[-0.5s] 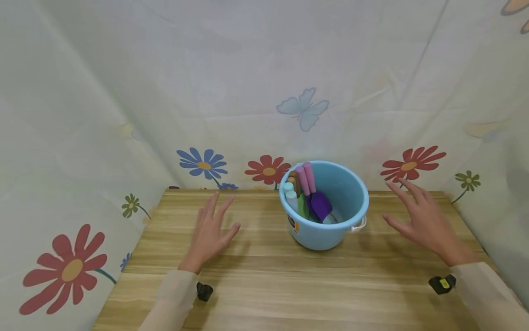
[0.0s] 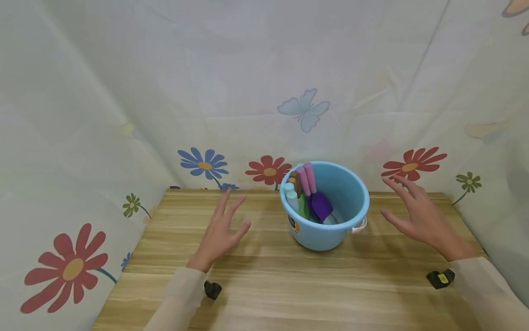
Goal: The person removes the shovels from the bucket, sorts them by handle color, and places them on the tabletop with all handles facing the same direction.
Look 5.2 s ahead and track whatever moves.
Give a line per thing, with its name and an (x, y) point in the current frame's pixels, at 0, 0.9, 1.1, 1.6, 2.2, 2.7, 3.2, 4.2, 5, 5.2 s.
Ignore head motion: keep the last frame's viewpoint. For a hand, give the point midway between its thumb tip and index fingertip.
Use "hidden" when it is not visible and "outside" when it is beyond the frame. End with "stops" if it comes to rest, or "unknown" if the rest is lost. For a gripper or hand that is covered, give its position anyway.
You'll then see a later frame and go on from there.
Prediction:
light blue plastic bucket: (324, 206) (324, 206) (324, 206) (324, 206) (325, 207) (324, 207) (324, 207) (324, 207) (311, 207) (306, 207)
purple shovel with pink handle: (315, 194) (315, 194) (315, 194) (315, 194) (315, 194) (315, 194) (315, 194) (315, 195) (303, 196) (298, 196)
left hand: (243, 208) (258, 201) (263, 196) (275, 195) (282, 196) (283, 196) (283, 196) (282, 197) (269, 198) (264, 199)
right hand: (374, 197) (366, 190) (362, 188) (356, 189) (354, 191) (354, 193) (354, 192) (354, 192) (340, 192) (334, 192)

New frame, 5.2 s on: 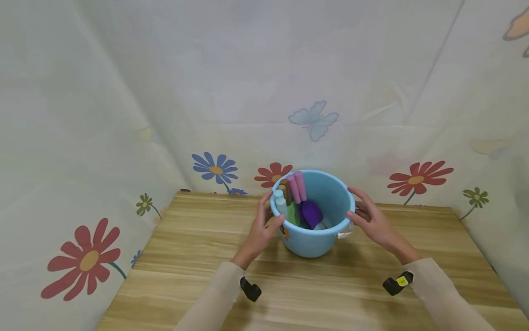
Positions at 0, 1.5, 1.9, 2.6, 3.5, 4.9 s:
light blue plastic bucket: (312, 213) (266, 211) (251, 210) (231, 209) (221, 203) (221, 202)
purple shovel with pink handle: (305, 201) (264, 199) (250, 199) (233, 199) (223, 194) (222, 192)
left hand: (272, 203) (229, 205) (215, 206) (194, 204) (187, 201) (185, 199)
right hand: (341, 199) (293, 194) (278, 193) (258, 190) (247, 184) (246, 182)

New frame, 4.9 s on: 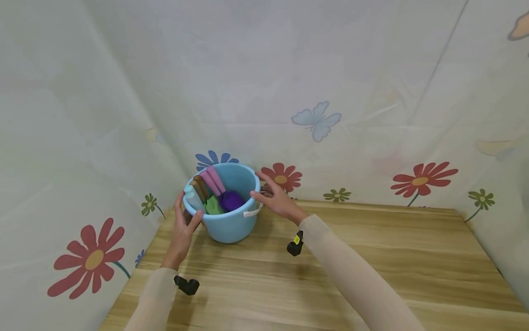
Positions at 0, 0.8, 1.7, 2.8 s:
right hand: (249, 182) (248, 182) (248, 183) (228, 167)

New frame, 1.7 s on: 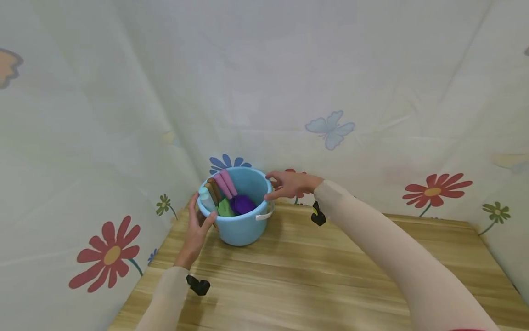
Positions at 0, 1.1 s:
right hand: (261, 187) (242, 170)

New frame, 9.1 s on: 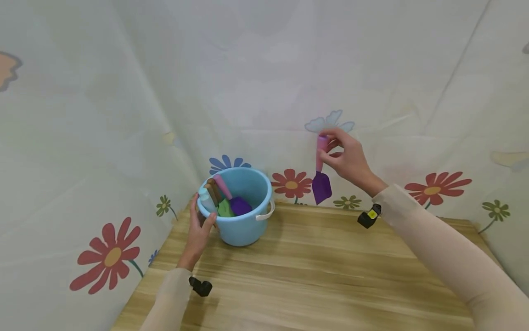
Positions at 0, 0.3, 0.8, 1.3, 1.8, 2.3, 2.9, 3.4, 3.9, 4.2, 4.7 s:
purple shovel with pink handle: (320, 172) (335, 176) (359, 184) (382, 194) (409, 210) (427, 225) (438, 239) (439, 241) (438, 242) (438, 245) (437, 247)
right hand: (314, 144) (329, 149) (354, 155) (377, 165) (403, 179) (416, 193) (423, 204) (425, 206) (422, 208) (421, 211) (418, 212)

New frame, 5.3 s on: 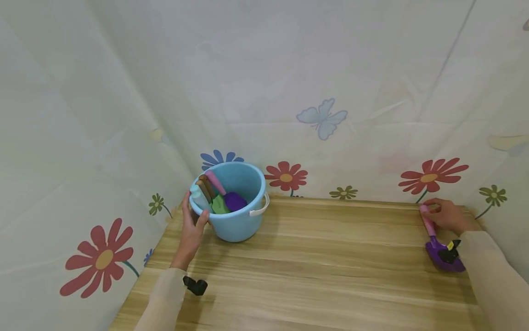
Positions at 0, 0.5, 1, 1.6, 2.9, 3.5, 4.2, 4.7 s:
right hand: (412, 206) (410, 207) (411, 207) (411, 207) (411, 198) (402, 199) (389, 193) (376, 194)

